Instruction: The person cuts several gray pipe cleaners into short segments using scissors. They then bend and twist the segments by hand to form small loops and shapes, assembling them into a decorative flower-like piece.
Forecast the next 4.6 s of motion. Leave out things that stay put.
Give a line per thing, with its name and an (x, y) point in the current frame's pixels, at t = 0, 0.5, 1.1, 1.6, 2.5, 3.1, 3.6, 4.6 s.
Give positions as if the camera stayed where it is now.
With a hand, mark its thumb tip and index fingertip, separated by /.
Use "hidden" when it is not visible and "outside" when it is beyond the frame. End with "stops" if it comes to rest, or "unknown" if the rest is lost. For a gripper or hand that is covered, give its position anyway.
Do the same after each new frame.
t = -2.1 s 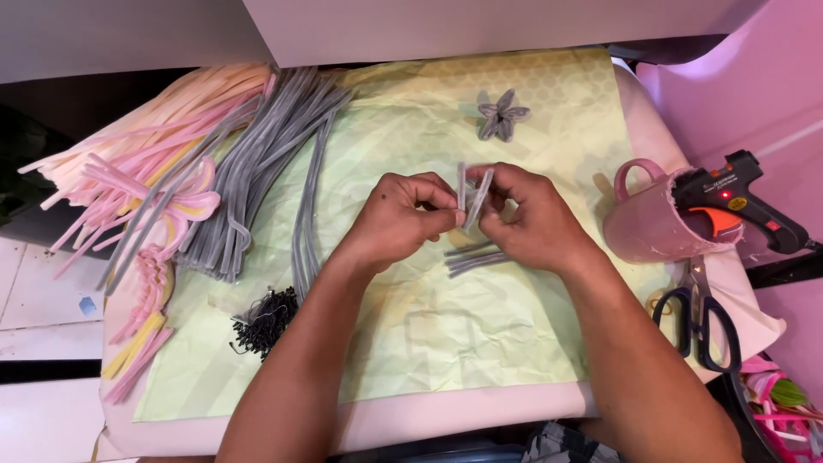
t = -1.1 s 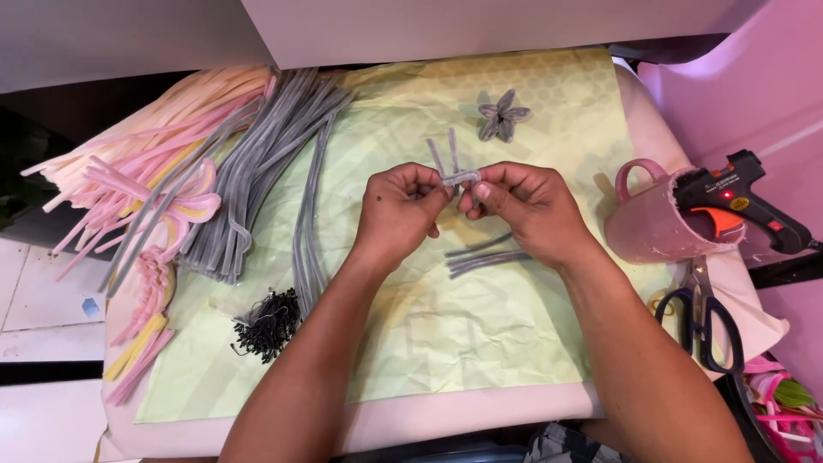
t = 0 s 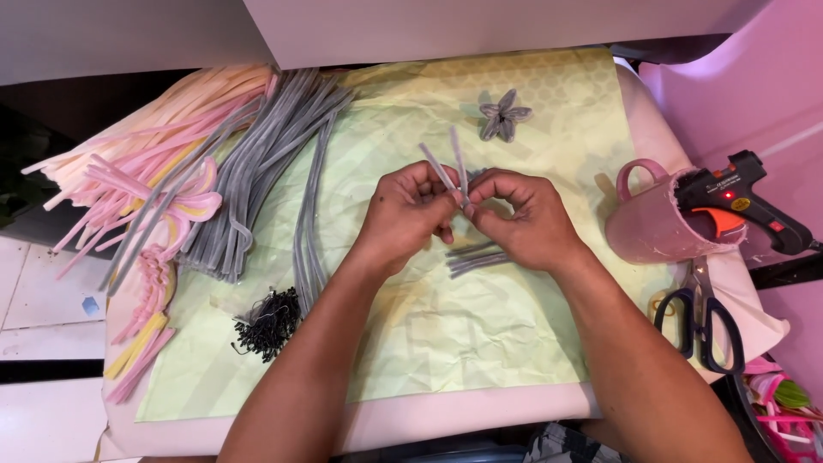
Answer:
short gray pipe cleaner bunch: (462, 195) (455, 191) (447, 186) (458, 195) (478, 184) (482, 187) stops
left hand: (461, 194)/(461, 187) (454, 181)/(449, 188) (450, 180)/(446, 187) (449, 205)/(456, 211) (469, 197)/(468, 191) (470, 206)/(464, 206) (471, 201)/(468, 204) (477, 206)/(479, 196)
right hand: (469, 213)/(468, 209) (469, 212)/(466, 211) (459, 209)/(458, 207) (455, 200)/(458, 194) (482, 180)/(482, 189) (486, 177)/(491, 186) (484, 175)/(489, 183) (476, 185)/(478, 189)

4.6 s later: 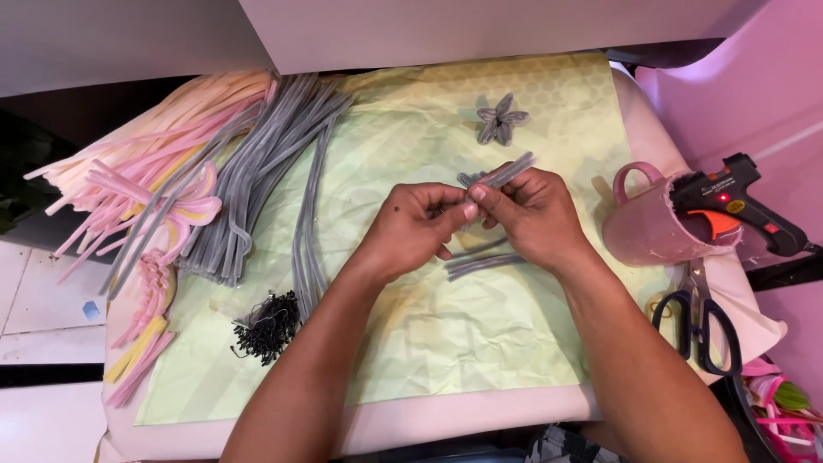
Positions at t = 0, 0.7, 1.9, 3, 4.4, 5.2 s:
left hand: (474, 208)/(476, 199) (462, 210)/(472, 220) (458, 207)/(452, 211) (456, 207)/(451, 216) (446, 205)/(448, 206) (453, 202)/(453, 203)
right hand: (473, 188)/(475, 191) (472, 195)/(487, 215) (468, 187)/(484, 210) (475, 205)/(473, 208) (470, 196)/(465, 201) (472, 196)/(474, 193)

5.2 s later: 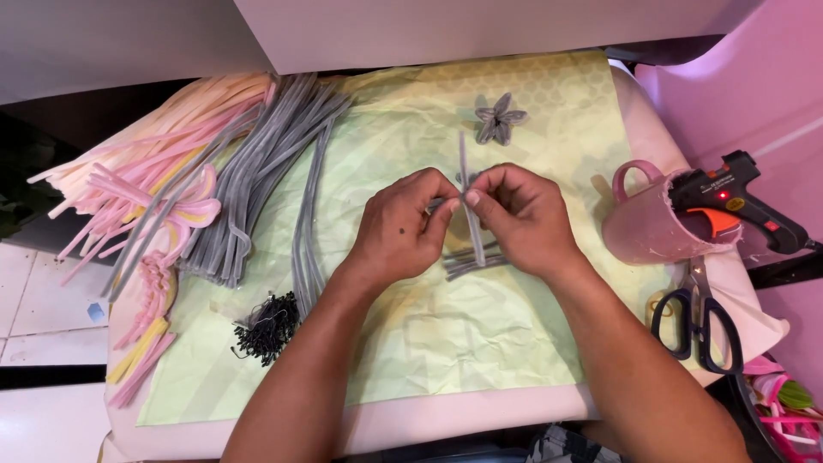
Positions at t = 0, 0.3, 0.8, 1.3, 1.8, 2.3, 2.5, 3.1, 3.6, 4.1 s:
short gray pipe cleaner bunch: (465, 198) (463, 200) (460, 213) (471, 211) (462, 194) (443, 166) (455, 173) (464, 184) stops
left hand: (451, 202)/(451, 204) (448, 202)/(452, 206) (448, 214)/(448, 219) (458, 214)/(454, 218) (459, 207)/(455, 205) (443, 174)/(445, 175) (458, 177)/(458, 174) (464, 202)/(465, 199) (451, 208)/(457, 208) (455, 207)/(455, 213)
right hand: (470, 196)/(472, 193) (470, 195)/(465, 193) (463, 208)/(461, 211) (478, 218)/(480, 222) (472, 198)/(464, 195) (501, 168)/(501, 155) (460, 204)/(459, 193) (476, 209)/(474, 201) (482, 210)/(480, 202) (474, 214)/(482, 226)

